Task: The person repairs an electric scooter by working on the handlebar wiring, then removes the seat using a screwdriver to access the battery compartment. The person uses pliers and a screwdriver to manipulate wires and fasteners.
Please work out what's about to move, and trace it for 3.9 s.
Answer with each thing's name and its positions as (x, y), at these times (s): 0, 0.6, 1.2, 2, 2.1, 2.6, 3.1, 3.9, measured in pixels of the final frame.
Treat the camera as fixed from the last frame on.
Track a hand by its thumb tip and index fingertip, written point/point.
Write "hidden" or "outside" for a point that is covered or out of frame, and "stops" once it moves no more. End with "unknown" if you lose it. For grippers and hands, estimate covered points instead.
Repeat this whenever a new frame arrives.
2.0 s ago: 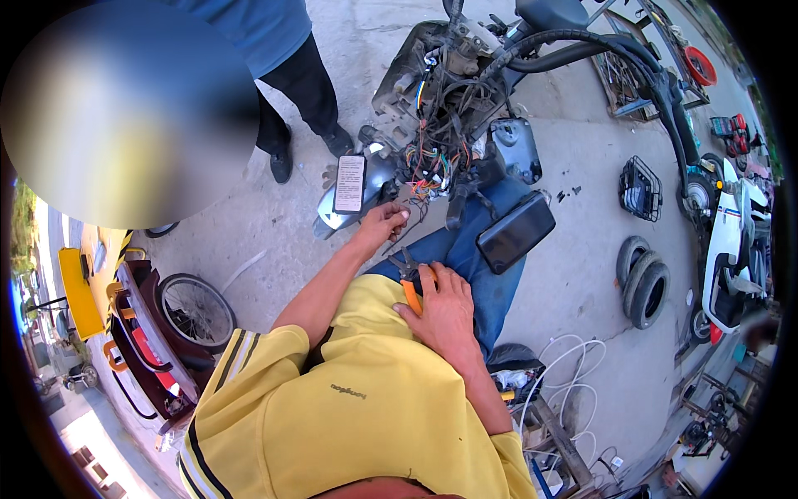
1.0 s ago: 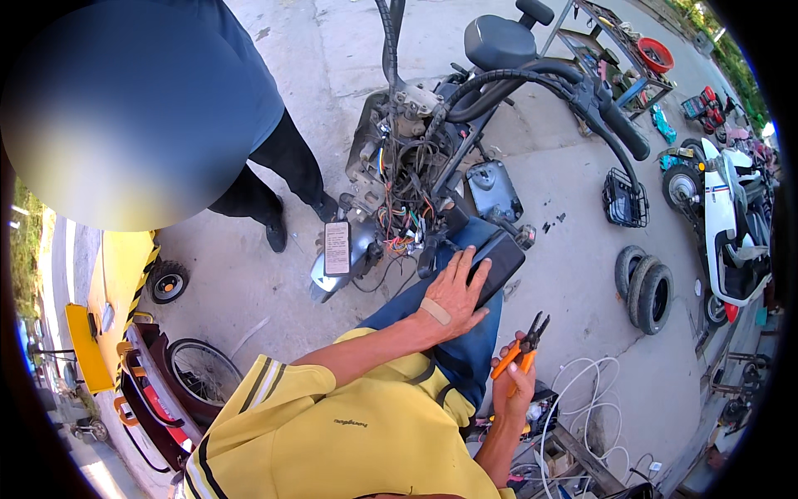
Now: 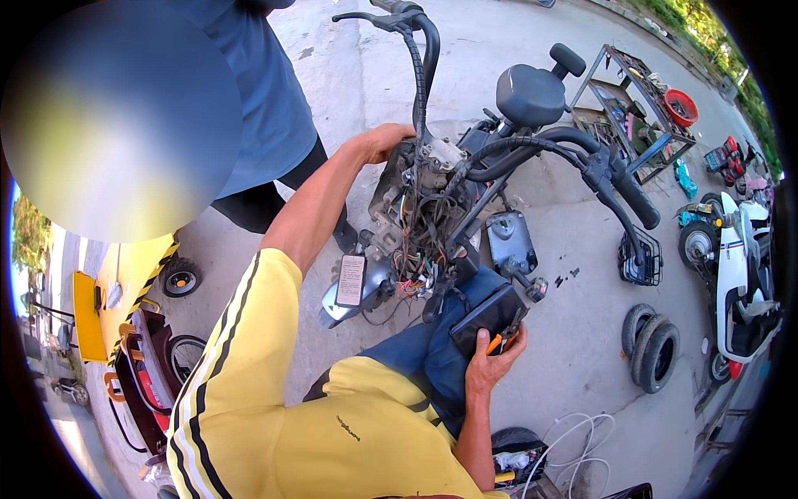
left hand: (416, 133)/(420, 143) (405, 151)/(411, 150) (407, 148)/(413, 153) (390, 142)/(397, 145) (402, 146)/(408, 150) (401, 144)/(412, 156) (400, 159)/(410, 168) (396, 157)/(407, 166)

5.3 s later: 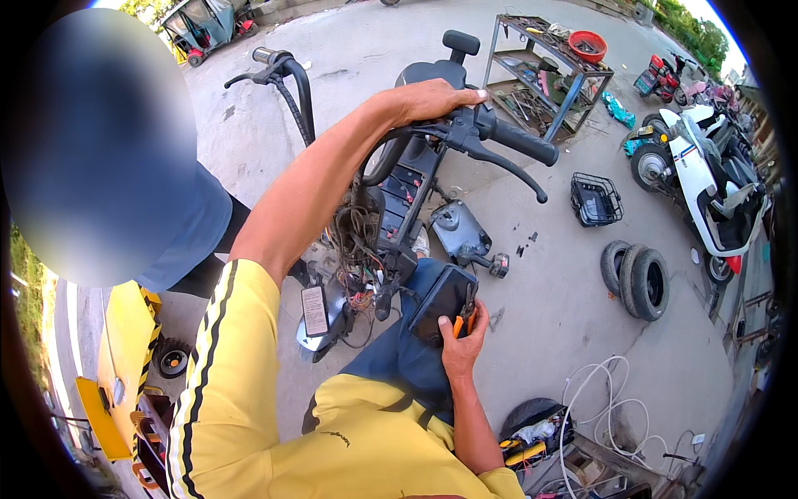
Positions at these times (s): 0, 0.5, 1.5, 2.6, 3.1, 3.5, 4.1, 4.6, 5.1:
orange-handled pliers: (465, 316) (464, 318) (475, 314) (475, 302) (506, 328) (504, 348) (506, 353) (484, 364) (470, 363)
black scooter display panel: (443, 306) (442, 305) (447, 306) (432, 305) (439, 301) (424, 293) (405, 281) (420, 281) hidden
left hand: (489, 97)/(458, 127) (485, 93)/(466, 123) (424, 246)/(424, 217) (428, 340)/(416, 309) (431, 324)/(424, 303) (421, 311)/(413, 295) (413, 316)/(399, 294) (478, 381)/(481, 359) (478, 390)/(481, 374)
right hand: (443, 319)/(475, 299) (443, 319)/(474, 301) (449, 319)/(486, 293) (442, 317)/(466, 292) (468, 333)/(497, 312) (481, 347)/(503, 328) (515, 355)/(511, 330) (465, 366)/(496, 351) (465, 384)/(508, 372)

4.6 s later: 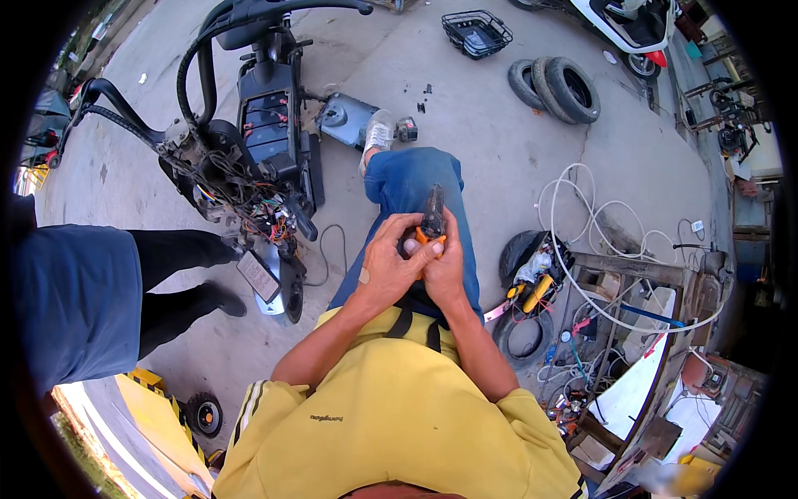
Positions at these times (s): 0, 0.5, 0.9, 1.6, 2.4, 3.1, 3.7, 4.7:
orange-handled pliers: (433, 225) (414, 230) (452, 242) (499, 268) (533, 255) (533, 255) (533, 255) hidden
left hand: (433, 245)/(422, 221) (437, 253)/(430, 235) (465, 257)/(467, 230) (447, 251)/(452, 242) (447, 257)/(457, 251) (390, 254)/(395, 235) (407, 236)/(417, 230) (504, 143)/(501, 142)
right hand: (410, 237)/(434, 204) (419, 255)/(455, 218) (445, 250)/(483, 225) (517, 261)/(500, 251) (450, 275)/(440, 278) (468, 215)/(495, 186) (441, 214)/(445, 194) (544, 204)/(533, 206)

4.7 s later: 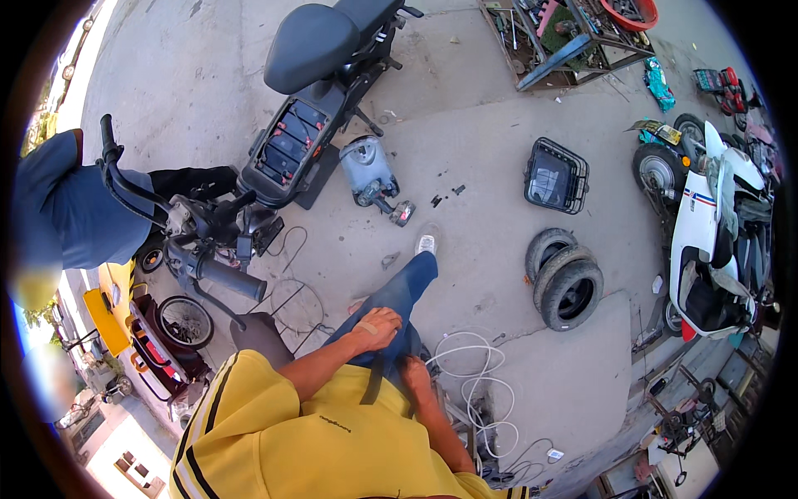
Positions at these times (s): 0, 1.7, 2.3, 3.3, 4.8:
small black clips and fasteners: (446, 196) (433, 205) (422, 193) (412, 191) (420, 188)
left hand: (394, 332)/(397, 327) (432, 199)/(434, 191) (432, 204)/(433, 201) (427, 199)/(426, 194) (480, 200)/(477, 220)
right hand: (401, 366)/(399, 358) (470, 243)/(474, 243) (467, 247)/(472, 246) (463, 245)/(466, 247) (559, 203)/(557, 203)

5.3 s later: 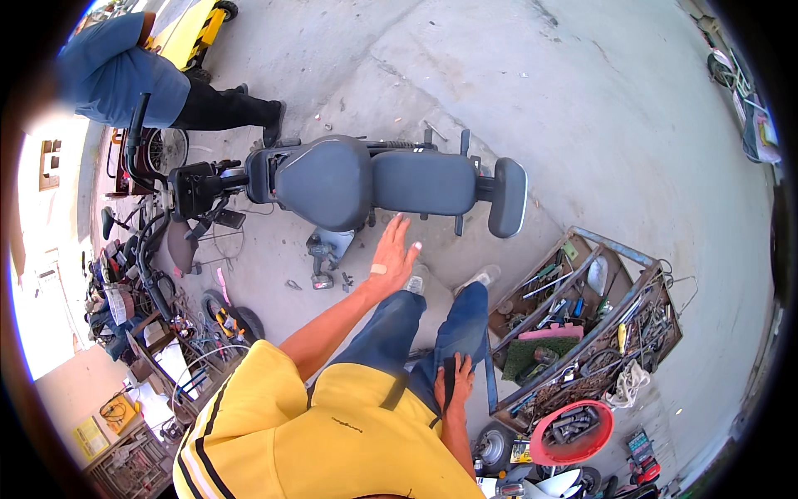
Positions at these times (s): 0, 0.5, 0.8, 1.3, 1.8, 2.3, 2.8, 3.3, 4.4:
left hand: (417, 245)/(406, 220) (449, 170)/(440, 161) (452, 172)/(441, 163) (430, 166)/(421, 161) (422, 154)/(410, 151) (413, 148)/(404, 137) (359, 303)/(358, 289) (289, 282)/(284, 269) (248, 297)/(244, 284)
right hand: (439, 371)/(458, 355) (521, 335)/(529, 315) (538, 330)/(543, 309) (517, 325)/(527, 308) (559, 387)/(566, 380) (530, 408)/(540, 401) (583, 423)/(601, 422) (583, 434)/(588, 426) (635, 366)/(641, 357)

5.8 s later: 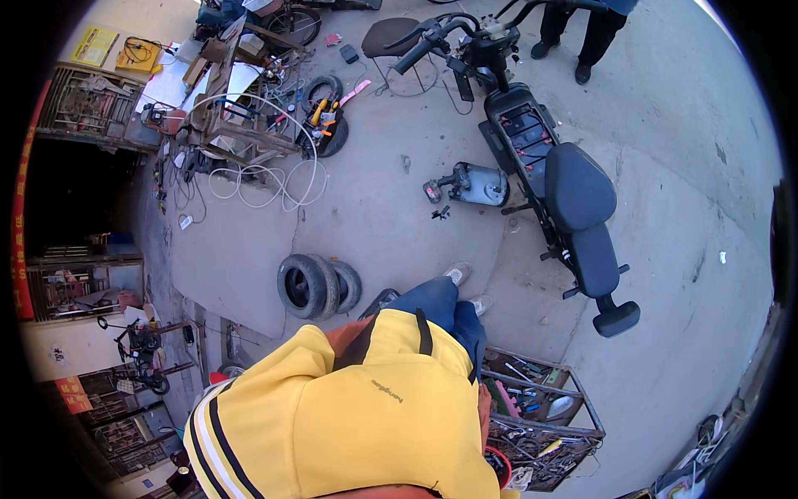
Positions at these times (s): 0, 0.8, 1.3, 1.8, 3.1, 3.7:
long screwdriver with cream handle: hidden hidden hidden hidden (428, 487) (577, 345)
left hand: (382, 327)/(379, 320) (344, 266)/(342, 263) (383, 233)/(382, 229) (399, 223)/(397, 217) (378, 291)/(375, 286) (528, 255)/(520, 263)
right hand: (476, 382)/(476, 380) (450, 390)/(447, 384) (403, 419)/(397, 422) (458, 451)/(459, 452) (431, 491)/(431, 487) (563, 364)/(571, 355)

